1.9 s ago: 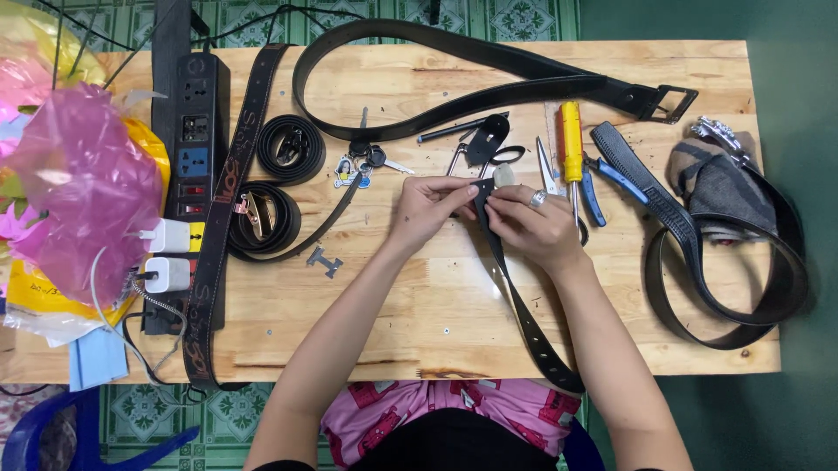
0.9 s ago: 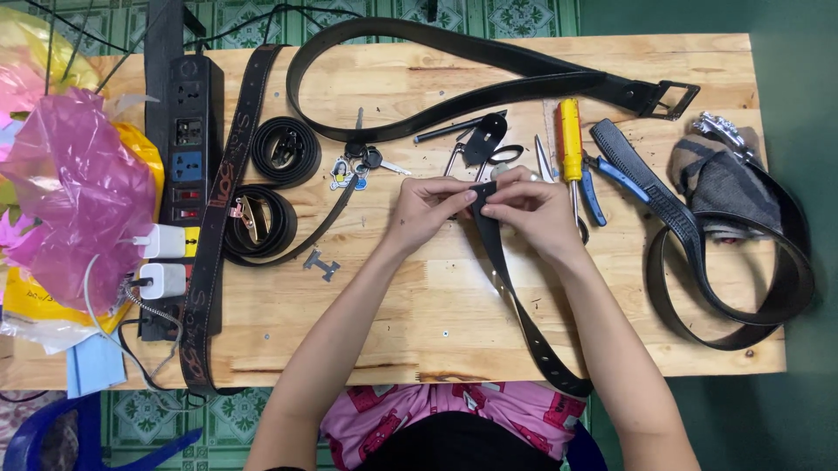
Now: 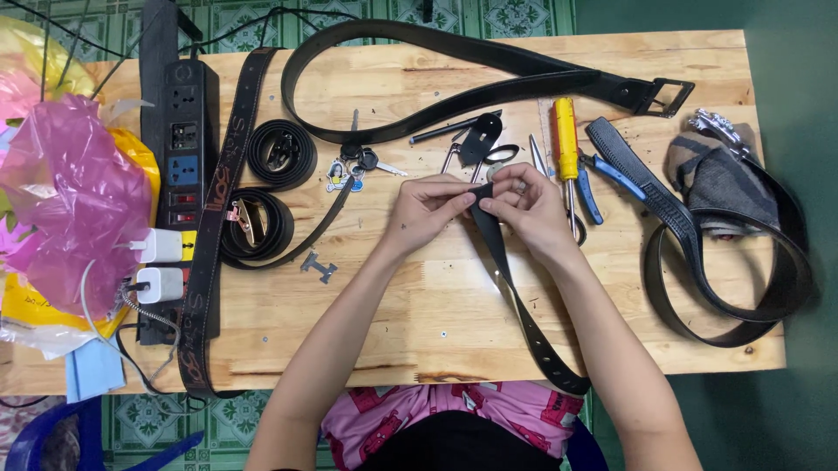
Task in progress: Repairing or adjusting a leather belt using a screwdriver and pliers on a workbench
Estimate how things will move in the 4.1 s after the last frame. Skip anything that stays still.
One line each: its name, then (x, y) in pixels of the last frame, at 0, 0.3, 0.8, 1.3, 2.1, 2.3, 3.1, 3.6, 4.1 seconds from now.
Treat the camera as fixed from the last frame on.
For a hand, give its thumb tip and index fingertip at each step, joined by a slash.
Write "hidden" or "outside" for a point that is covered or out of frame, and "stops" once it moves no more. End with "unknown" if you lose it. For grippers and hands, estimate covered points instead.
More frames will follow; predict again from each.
left hand: (475, 196)/(480, 184) (473, 192)/(480, 178) (463, 184)/(467, 182) (455, 197)/(457, 196) (471, 228)/(464, 207) (470, 225)/(466, 204) (475, 216)/(474, 178) (477, 203)/(462, 160) (469, 199)/(459, 160)
right hand: (484, 205)/(494, 176) (484, 199)/(486, 172) (478, 219)/(481, 198) (474, 214)/(478, 219) (484, 225)/(482, 230) (482, 223)/(478, 228) (476, 205)/(479, 214) (485, 196)/(485, 180) (483, 200)/(496, 163)

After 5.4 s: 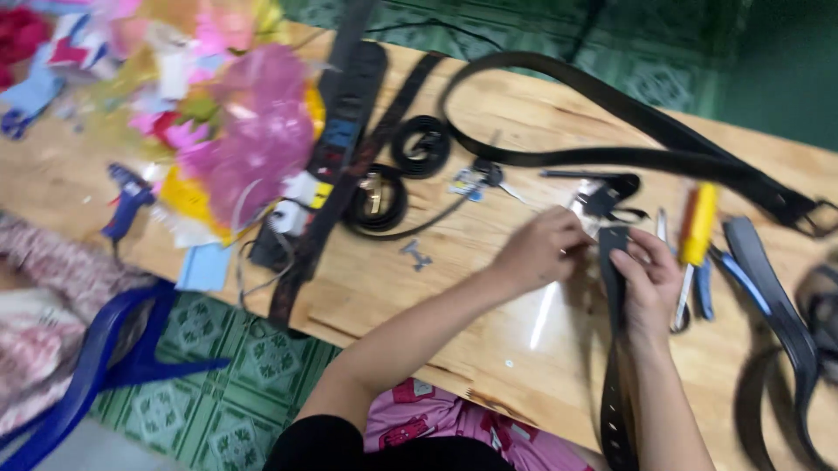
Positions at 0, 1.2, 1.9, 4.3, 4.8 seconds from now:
black leather belt strap with punched holes: (615, 334) (621, 362) (616, 354) (610, 365) (613, 356)
left hand: (571, 258)/(588, 244) (597, 247)/(613, 245) outside unknown

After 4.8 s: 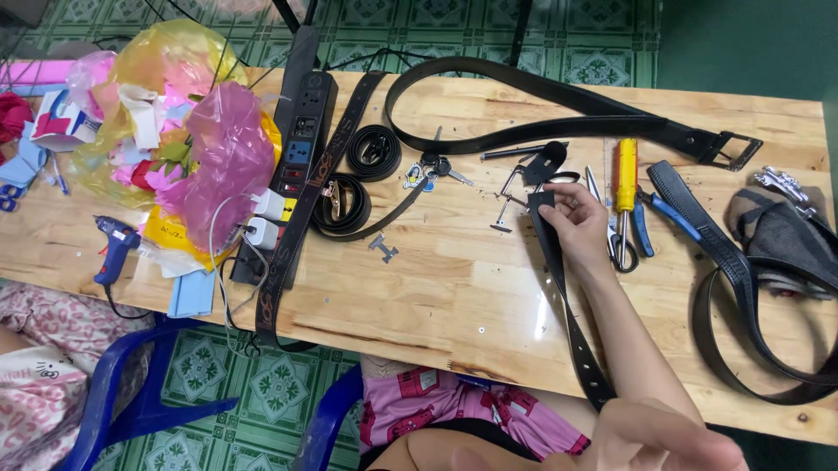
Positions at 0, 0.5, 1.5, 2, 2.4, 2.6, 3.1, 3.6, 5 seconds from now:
black leather belt strap with punched holes: (563, 293) (563, 291) (577, 305) (564, 296) (577, 289) (576, 287) (567, 281) (563, 285) (559, 288)
right hand: (542, 207)/(547, 185) (543, 207)/(549, 189) (559, 203)/(561, 192) (555, 206)/(557, 188) (560, 204)/(575, 183) (559, 203)/(572, 185) (549, 209)/(565, 185) (546, 218)/(552, 195) (537, 215)/(547, 190)

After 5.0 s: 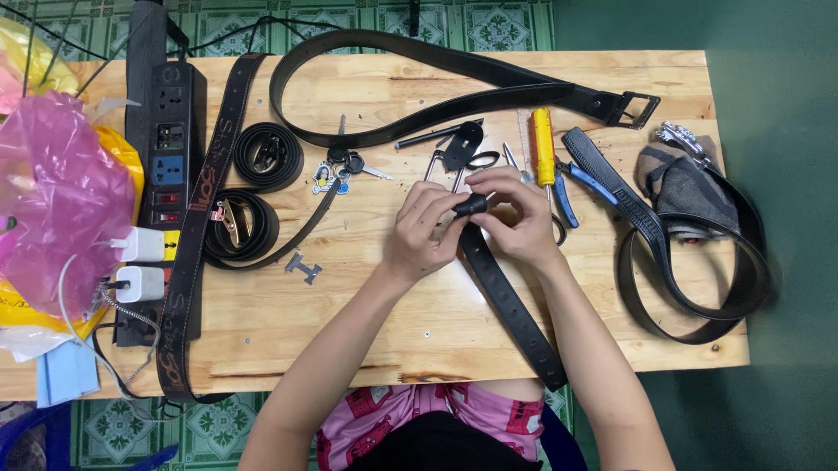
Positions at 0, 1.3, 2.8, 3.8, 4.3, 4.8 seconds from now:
black leather belt strap with punched holes: (500, 293) (493, 293) (444, 306) (451, 280) stops
blue-handled cutting pliers: (574, 187) (574, 187) (569, 187) (465, 227) stops
left hand: (471, 209)/(470, 196) (470, 209)/(471, 197) (429, 185)/(431, 172) (442, 188)/(446, 170) (443, 187)/(451, 174) (444, 186)/(449, 177)
right hand: (465, 215)/(471, 186) (469, 213)/(472, 199) (554, 219)/(582, 204) (475, 215)/(441, 235) (476, 211)/(449, 239) (471, 207)/(455, 239)

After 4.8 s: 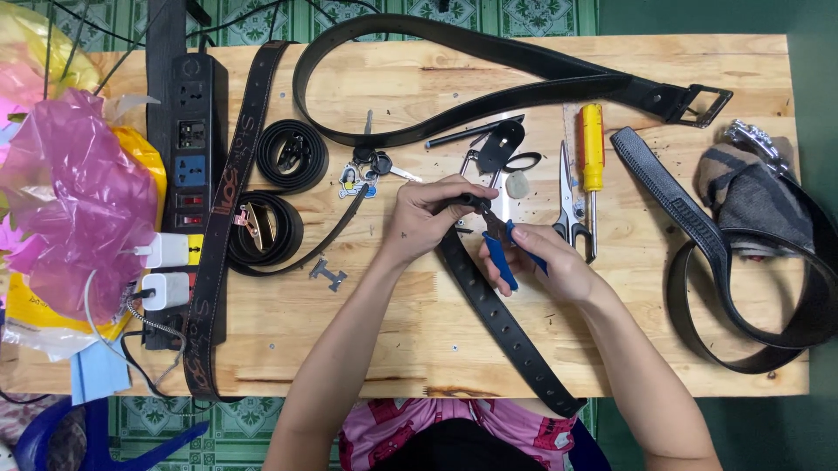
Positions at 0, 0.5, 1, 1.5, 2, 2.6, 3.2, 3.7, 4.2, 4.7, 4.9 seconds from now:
blue-handled cutting pliers: (505, 245) (509, 239) (520, 226) (524, 233) (514, 257) stops
left hand: (482, 203)/(488, 193) (476, 202)/(484, 189) (481, 200)/(487, 186) (478, 202)/(482, 179) (488, 211)/(485, 187) (496, 220)/(494, 199) (493, 212)/(496, 203) (495, 211)/(498, 201) (498, 218)/(499, 204) stops
right hand: (513, 228)/(492, 260) (520, 238)/(493, 267) (527, 238)/(508, 219) (480, 255)/(488, 244) (525, 240)/(471, 248) (522, 233)/(471, 244) (518, 228)/(485, 270) (516, 225)/(489, 266) (519, 223)/(500, 275) (520, 233)/(485, 265) (518, 232)/(488, 270)

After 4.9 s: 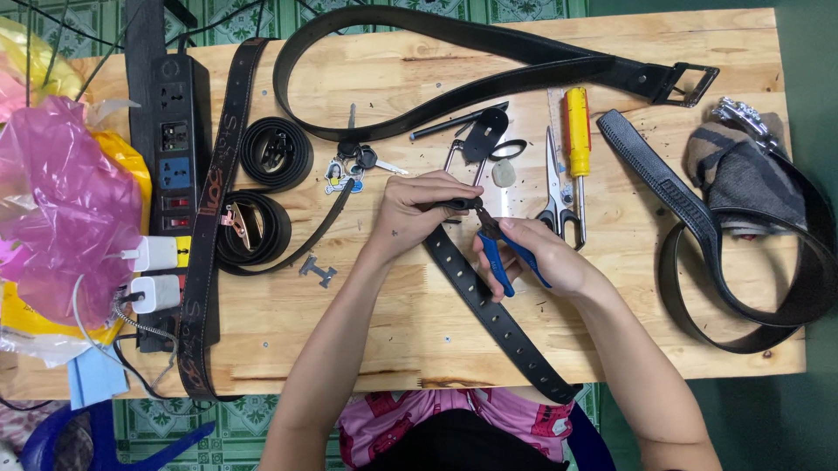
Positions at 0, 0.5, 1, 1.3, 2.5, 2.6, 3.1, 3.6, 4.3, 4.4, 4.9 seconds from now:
black leather belt strap with punched holes: (486, 309) (484, 309) (482, 310) (485, 311) (481, 312) (480, 312) (484, 312) (483, 311) (514, 298) (517, 297) (540, 317)
blue-handled cutting pliers: (501, 245) (502, 247) (502, 248) (503, 251) (499, 258) (494, 262) (502, 244) (495, 246) (511, 206) (518, 202) (525, 218)
left hand: (475, 209)/(477, 196) (473, 213)/(475, 199) (475, 212)/(478, 200) (475, 215)/(478, 197) (470, 209)/(475, 193) (468, 211)/(475, 193) (471, 212)/(469, 182) (472, 208)/(459, 175) (475, 205)/(469, 168) (472, 206)/(467, 170) (465, 218)/(469, 197)
right hand: (500, 220)/(472, 259) (495, 216)/(478, 268) (499, 216)/(487, 270) (501, 224)/(474, 266) (500, 237)/(467, 265) (498, 242)/(467, 270) (502, 215)/(473, 259) (492, 217)/(466, 260) (488, 227)/(480, 201) (484, 222)/(490, 192) (492, 224)/(501, 201)

